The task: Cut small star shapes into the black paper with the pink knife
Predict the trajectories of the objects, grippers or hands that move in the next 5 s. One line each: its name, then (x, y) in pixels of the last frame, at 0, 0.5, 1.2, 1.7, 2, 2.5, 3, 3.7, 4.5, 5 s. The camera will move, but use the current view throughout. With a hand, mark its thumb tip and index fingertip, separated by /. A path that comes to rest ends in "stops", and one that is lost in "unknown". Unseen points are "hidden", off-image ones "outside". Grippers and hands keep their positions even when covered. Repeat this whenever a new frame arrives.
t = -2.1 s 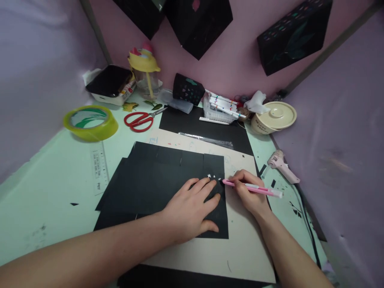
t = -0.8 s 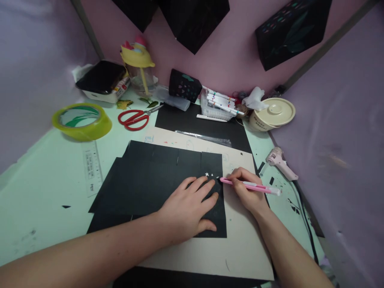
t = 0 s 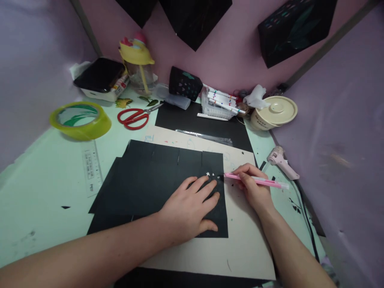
pink craft knife: (255, 181) (250, 183) (248, 191) (247, 190) (245, 193) (242, 199) (243, 199) (247, 195) (242, 198) (244, 198)
right hand: (238, 172)/(235, 175) (232, 175)/(229, 170) (229, 181)/(227, 182) (228, 181)/(226, 181) (226, 183)/(225, 182) (222, 185)/(222, 184) (223, 185)/(224, 185) (227, 182)/(226, 182) (223, 183)/(223, 182) (224, 185)/(224, 185)

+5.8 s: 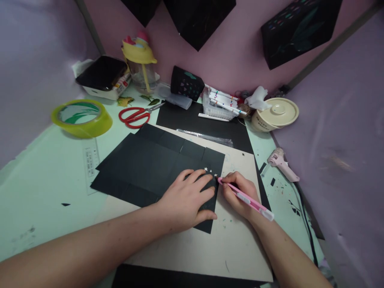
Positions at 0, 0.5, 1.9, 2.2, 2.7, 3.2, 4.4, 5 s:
pink craft knife: (245, 198) (244, 201) (243, 206) (243, 205) (247, 192) (248, 189) (249, 184) (248, 184)
left hand: (217, 216)/(214, 192) (217, 216)/(214, 192) (218, 215)/(217, 184) (219, 216)/(217, 184) (218, 216)/(217, 184) (218, 216)/(217, 185) (220, 231)/(219, 195) (220, 230)/(220, 194)
right hand: (224, 187)/(224, 186) (223, 188)/(223, 187) (224, 189)/(223, 192) (223, 188)/(224, 192) (225, 183)/(225, 184) (227, 182)/(225, 183) (232, 189)/(229, 188) (231, 189)/(228, 188)

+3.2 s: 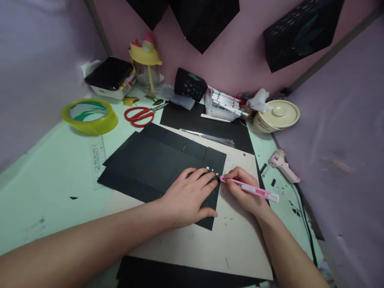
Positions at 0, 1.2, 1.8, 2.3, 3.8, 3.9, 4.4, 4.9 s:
left hand: (219, 213)/(219, 183) (221, 227)/(220, 193) stops
right hand: (228, 181)/(227, 181) (233, 187)/(230, 186) (232, 188)/(229, 186) (232, 190)/(226, 187) (229, 184)/(227, 185) (229, 185)/(229, 189) (231, 186)/(232, 191) (230, 184)/(231, 188)

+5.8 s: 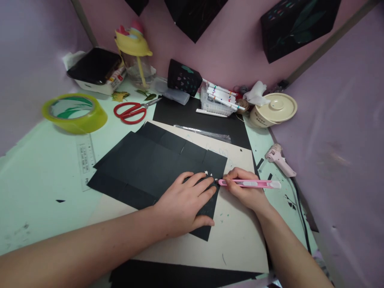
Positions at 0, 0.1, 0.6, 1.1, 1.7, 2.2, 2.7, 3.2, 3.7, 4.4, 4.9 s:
pink craft knife: (249, 183) (249, 183) (250, 182) (249, 182) (251, 184) (244, 186) (243, 189) (245, 196) stops
black paper with star cutouts: (161, 175) (161, 175) (161, 175) (161, 175) (162, 168) (171, 159) stops
right hand: (227, 180)/(227, 185) (226, 180)/(227, 185) (228, 179)/(227, 183) (226, 179)/(226, 184) (227, 178)/(225, 178) (222, 181)/(222, 183) (221, 184)/(221, 186) (223, 189)/(222, 192) (224, 189)/(226, 195) stops

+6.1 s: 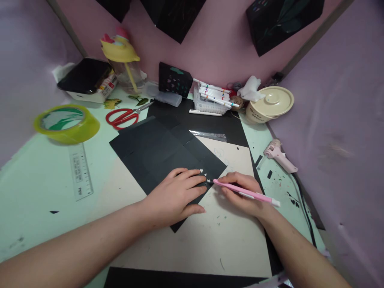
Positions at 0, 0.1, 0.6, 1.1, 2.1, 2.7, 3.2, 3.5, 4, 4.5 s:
pink craft knife: (245, 192) (246, 194) (242, 195) (241, 197) (241, 195) (240, 196) (239, 197) (240, 199) (246, 193) (262, 181)
black paper with star cutouts: (164, 163) (165, 163) (165, 164) (165, 162) (165, 163) (165, 163) (165, 164) (165, 164) (165, 163) (148, 171)
left hand: (206, 212)/(207, 192) (206, 212)/(208, 192) (206, 211)/(208, 192) (206, 211)/(206, 195) (205, 211)/(206, 195) (206, 212)/(206, 195) (206, 212)/(206, 194) (206, 213)/(207, 195) (204, 211)/(206, 191) (203, 205)/(202, 181)
right hand: (223, 188)/(220, 186) (224, 189)/(219, 188) (223, 191)/(217, 190) (222, 195)/(213, 194) (221, 193)/(216, 194) (221, 194)/(214, 194) (221, 195)/(214, 196) (220, 196)/(214, 197) (225, 190)/(219, 191) (232, 177)/(229, 172)

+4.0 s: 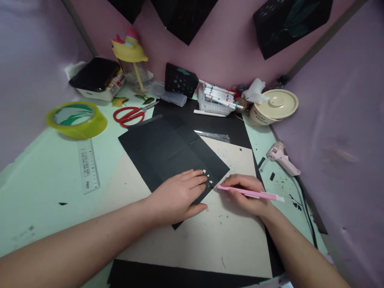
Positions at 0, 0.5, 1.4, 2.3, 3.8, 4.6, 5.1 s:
pink craft knife: (249, 193) (266, 180) (239, 188) (234, 204) (238, 198) (238, 180) (238, 180)
black paper with star cutouts: (170, 161) (153, 168) (150, 172) (149, 172) (150, 172) (153, 173) (152, 178)
left hand: (207, 208)/(209, 189) (206, 203)/(205, 179) (206, 199)/(206, 178) (206, 199)/(207, 178) (205, 200)/(205, 178) (199, 187)/(203, 172) (145, 142)/(136, 125)
right hand: (228, 189)/(223, 189) (236, 176)/(233, 171) (219, 182)/(216, 180) (216, 187)/(215, 191) (218, 187)/(216, 188) (220, 180)/(217, 181) (222, 181)/(219, 183)

